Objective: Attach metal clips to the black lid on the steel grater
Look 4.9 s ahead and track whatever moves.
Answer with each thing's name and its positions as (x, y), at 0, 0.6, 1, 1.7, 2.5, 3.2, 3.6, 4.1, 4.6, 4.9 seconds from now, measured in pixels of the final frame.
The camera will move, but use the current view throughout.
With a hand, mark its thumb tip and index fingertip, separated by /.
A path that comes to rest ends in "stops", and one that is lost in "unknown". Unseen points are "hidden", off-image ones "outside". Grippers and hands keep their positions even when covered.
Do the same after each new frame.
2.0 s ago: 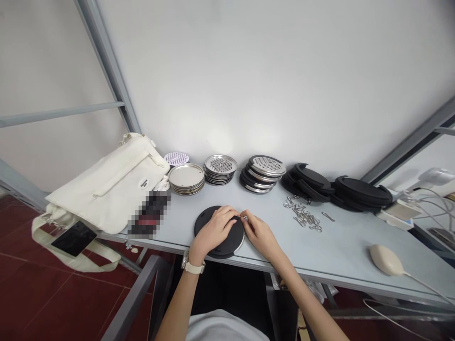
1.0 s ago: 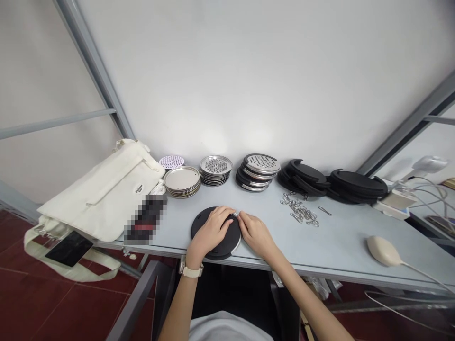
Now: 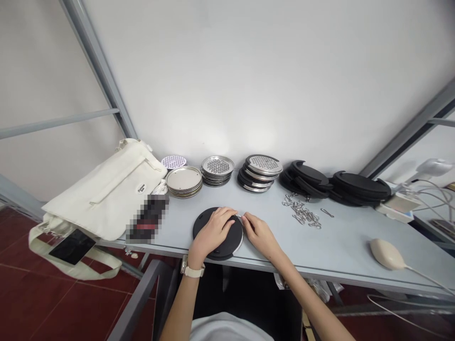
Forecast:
left hand: (234, 221)/(242, 214) (234, 221)/(241, 214) (233, 220)/(241, 214) (234, 221)/(243, 213) (234, 221)/(241, 214) (231, 220)/(227, 218) (221, 243)/(228, 221) (222, 248)/(229, 223) stops
right hand: (244, 218)/(246, 228) (242, 218)/(243, 227) (243, 220)/(242, 227) (244, 220)/(243, 227) (243, 220)/(241, 223) (243, 219)/(241, 222) (242, 216)/(239, 217) (238, 212)/(231, 209) (237, 217)/(233, 212) (237, 218)/(232, 213)

